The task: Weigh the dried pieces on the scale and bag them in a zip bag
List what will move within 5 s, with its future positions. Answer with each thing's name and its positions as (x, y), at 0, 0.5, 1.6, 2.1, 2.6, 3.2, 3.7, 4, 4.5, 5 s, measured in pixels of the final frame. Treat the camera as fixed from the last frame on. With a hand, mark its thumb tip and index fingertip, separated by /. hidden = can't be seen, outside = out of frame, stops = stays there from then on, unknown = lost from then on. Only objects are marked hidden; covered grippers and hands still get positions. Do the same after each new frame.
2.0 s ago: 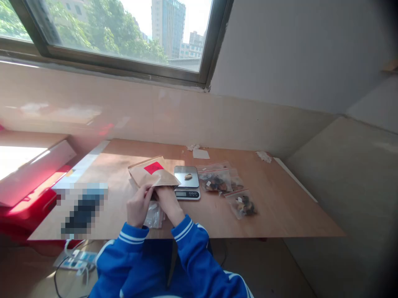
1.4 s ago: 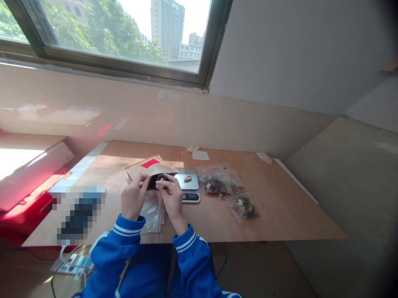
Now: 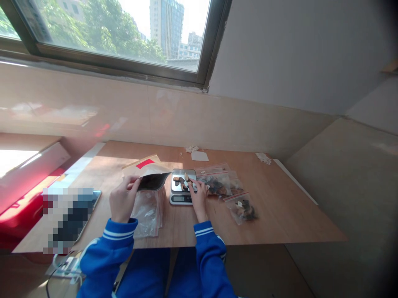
left hand: (140, 180)/(139, 179) (141, 182)/(140, 181) (142, 194)/(142, 193) (142, 191)/(142, 190) (142, 189)/(142, 188) (143, 187)/(142, 186) (143, 188)/(142, 187) (142, 190)/(141, 189) stops
right hand: (190, 184)/(190, 180) (188, 189)/(184, 185) unknown

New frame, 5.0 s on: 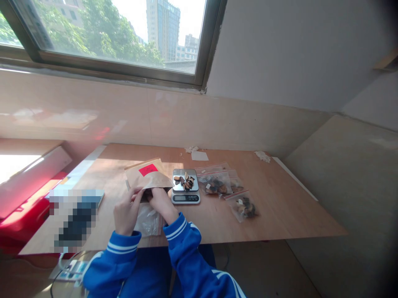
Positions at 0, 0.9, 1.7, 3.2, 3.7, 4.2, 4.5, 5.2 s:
right hand: (150, 193)/(143, 189) (179, 170)/(177, 168) (150, 197)/(141, 190) (162, 201)/(152, 196) unknown

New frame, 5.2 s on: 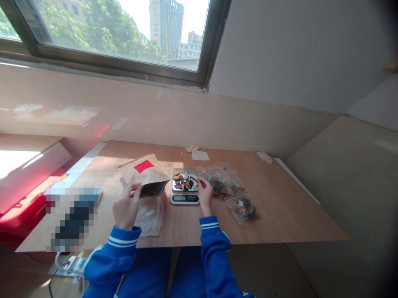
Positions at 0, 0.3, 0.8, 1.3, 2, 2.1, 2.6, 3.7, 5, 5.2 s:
kraft paper pouch with red label: (145, 174) (144, 174) (145, 175) (145, 167) (135, 158) stops
clear zip bag: hidden hidden hidden hidden hidden hidden (148, 205) (149, 199) (151, 187) (152, 189)
long dark dried piece: (197, 179) (197, 179) (208, 189) (210, 195) (200, 187) (197, 177) (198, 174) (208, 205) stops
left hand: (141, 187)/(140, 185) (138, 186)/(138, 185) (142, 187)/(140, 185) (132, 153)/(130, 154) (126, 171)/(115, 166) (139, 186)/(137, 186) (161, 209)/(155, 215) (158, 203)/(157, 210) (156, 187)/(152, 197) (161, 187)/(155, 196)
right hand: (199, 180)/(197, 178) (199, 180)/(197, 177) (211, 191)/(212, 190) (213, 196)/(214, 195) (205, 187)/(206, 187) (200, 176)/(200, 178) (201, 174)/(201, 176) (158, 206)/(156, 204) (190, 189)/(188, 186) (195, 193)/(193, 184)

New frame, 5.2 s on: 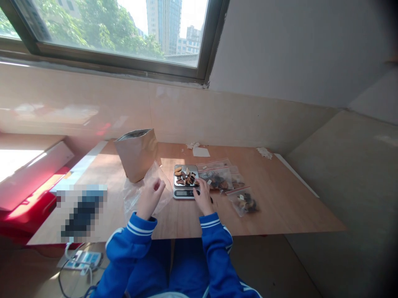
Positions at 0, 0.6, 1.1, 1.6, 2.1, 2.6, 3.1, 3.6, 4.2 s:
bunch of dried pieces: (185, 177) (185, 176) (185, 177) (185, 175) (187, 173) (177, 176) (176, 176) (179, 172) (180, 171)
left hand: (164, 182)/(158, 191) (170, 182)/(169, 190) (165, 183)/(168, 190) (165, 183)/(167, 191) (165, 184)/(168, 190) (166, 184)/(168, 188) (166, 185)/(168, 185) (161, 184)/(163, 186) (161, 184)/(163, 188)
right hand: (196, 187)/(195, 179) (189, 180)/(187, 175) (188, 178)/(191, 169) (190, 178)/(190, 174) (194, 169)/(191, 172) (170, 175)/(170, 178) (171, 181)/(171, 184) (176, 171)/(174, 164) (176, 171)/(178, 172)

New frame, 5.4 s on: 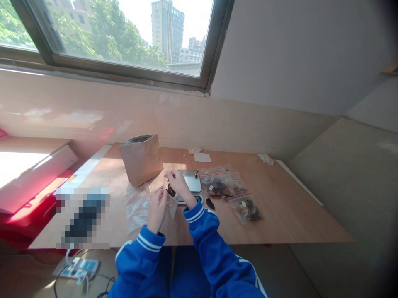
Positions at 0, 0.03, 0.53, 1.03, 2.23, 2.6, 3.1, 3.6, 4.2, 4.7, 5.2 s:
clear zip bag: (165, 195) (165, 195) (163, 194) (165, 194) (180, 204) (181, 204) (182, 204) (182, 205) stops
bunch of dried pieces: (170, 190) (170, 191) (167, 191) (169, 191) (179, 206) (179, 205) (180, 206) stops
right hand: (168, 171)/(164, 177) (168, 170)/(164, 177) (193, 174)/(190, 171) (185, 170)/(182, 169) (194, 196)/(187, 196) (199, 197)/(194, 197) (204, 197)/(200, 196) (206, 198)/(202, 198) (201, 199)/(199, 198) (200, 200)/(199, 199) (197, 201)/(196, 201)

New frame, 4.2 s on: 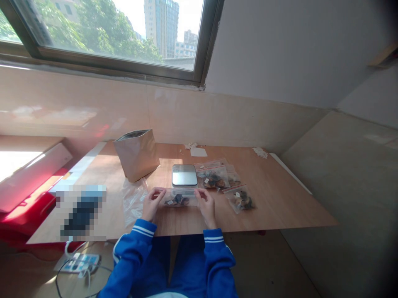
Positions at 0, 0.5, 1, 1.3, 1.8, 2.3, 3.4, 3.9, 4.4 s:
left hand: (165, 192)/(165, 191) (166, 192)/(166, 192) (168, 193)/(168, 193) (168, 193)/(168, 193) (173, 195)/(172, 195) (174, 196)/(174, 196) (177, 198)/(176, 198) (173, 195)/(172, 197) (158, 188)/(164, 195)
right hand: (197, 191)/(195, 191) (196, 191)/(195, 192) (193, 192)/(192, 193) (194, 192)/(192, 193) (190, 194)/(189, 193) (188, 195)/(187, 195) (181, 194)/(177, 199) (184, 192)/(180, 198) (193, 192)/(190, 195)

